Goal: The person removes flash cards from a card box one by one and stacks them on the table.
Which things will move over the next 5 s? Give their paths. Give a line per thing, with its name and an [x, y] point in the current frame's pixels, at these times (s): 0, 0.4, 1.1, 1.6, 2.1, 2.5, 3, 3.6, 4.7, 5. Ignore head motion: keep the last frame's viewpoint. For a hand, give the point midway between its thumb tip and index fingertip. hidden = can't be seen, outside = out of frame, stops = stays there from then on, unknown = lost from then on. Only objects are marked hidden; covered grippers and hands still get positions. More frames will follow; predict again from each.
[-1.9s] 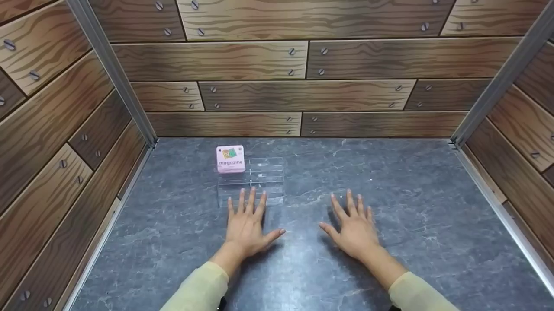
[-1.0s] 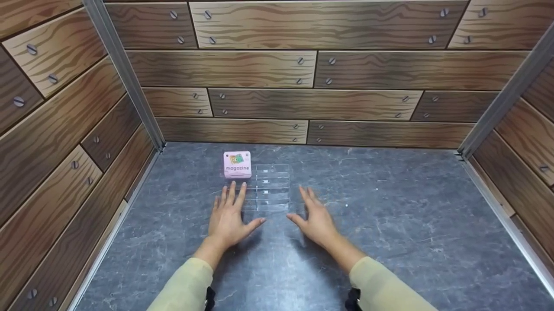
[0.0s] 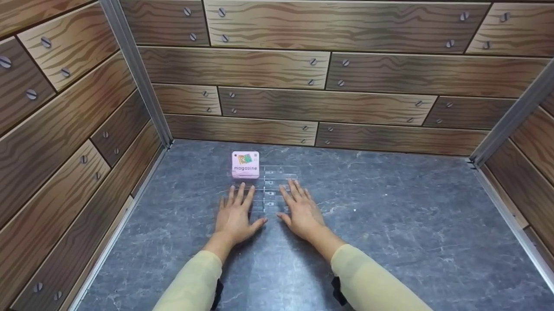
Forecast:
clear acrylic tiered card holder: [264, 189] [264, 189] [274, 191] [292, 193] [303, 198] [312, 204] [317, 210] stops
pink "magazine" flash card: [246, 165] [246, 164] [255, 167] [273, 168] [285, 171] [293, 176] [299, 182] stops
right hand: [287, 203] [290, 207] [301, 209] [318, 212] [330, 218] [338, 224] [345, 231] [348, 235] [335, 218] [333, 217]

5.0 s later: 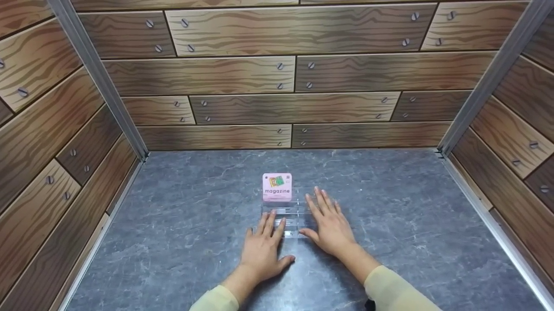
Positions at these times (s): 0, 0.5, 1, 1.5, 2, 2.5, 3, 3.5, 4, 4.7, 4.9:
left hand: [298, 239] [297, 240] [297, 239] [291, 220] [275, 189] [272, 183] stops

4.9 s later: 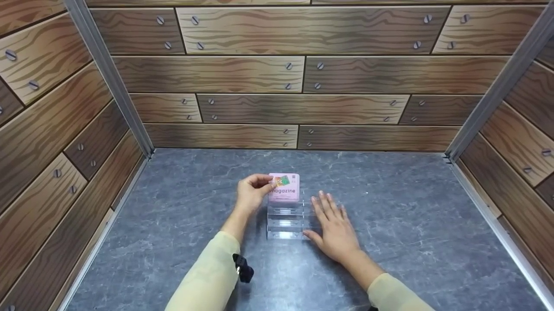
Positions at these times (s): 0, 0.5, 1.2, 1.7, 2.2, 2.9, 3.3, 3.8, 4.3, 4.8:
pink "magazine" flash card: [284, 187] [284, 187] [284, 187] [284, 187] [283, 185] [281, 181] [279, 177] [277, 177] [274, 173] [265, 171]
left hand: [282, 185] [282, 185] [282, 185] [281, 185] [281, 184] [280, 183] [277, 179] [275, 175] [271, 172] [263, 171]

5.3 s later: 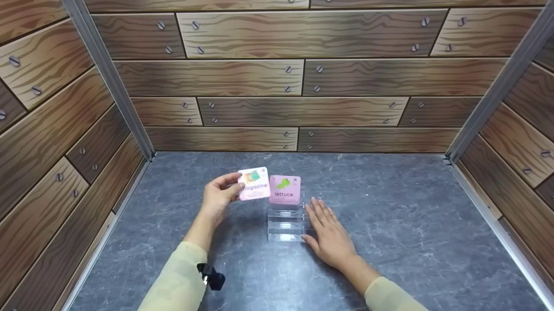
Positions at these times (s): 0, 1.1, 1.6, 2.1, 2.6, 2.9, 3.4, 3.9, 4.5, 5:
pink "magazine" flash card: [254, 184] [245, 214] [244, 219] [246, 221] [247, 223] [247, 223] [247, 223] stops
left hand: [252, 184] [245, 211] [246, 215] [247, 218] [248, 219] [249, 219] [248, 220] [247, 218] [243, 213] [242, 212]

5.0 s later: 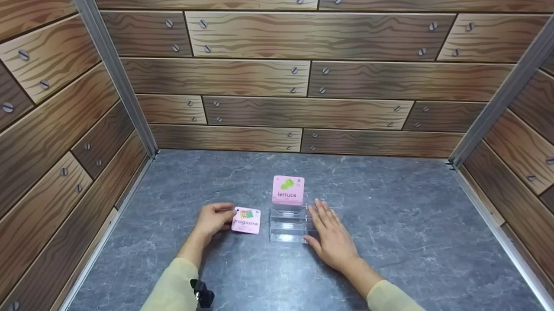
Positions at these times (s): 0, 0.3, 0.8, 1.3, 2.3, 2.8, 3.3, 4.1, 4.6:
left hand: [244, 212] [245, 213] [246, 211] [251, 196] [279, 180] [283, 184] [286, 186] stops

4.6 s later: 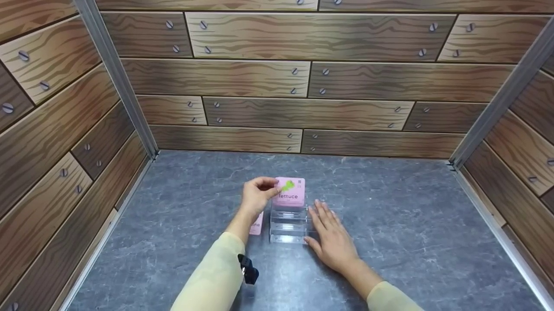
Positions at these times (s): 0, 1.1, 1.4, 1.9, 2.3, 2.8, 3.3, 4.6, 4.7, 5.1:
pink "lettuce" flash card: [289, 192] [289, 192] [288, 191] [287, 191] [286, 190] [286, 188] [286, 186] [279, 185] stops
left hand: [287, 189] [287, 189] [286, 188] [285, 188] [285, 187] [285, 187] [285, 185] [278, 183] stops

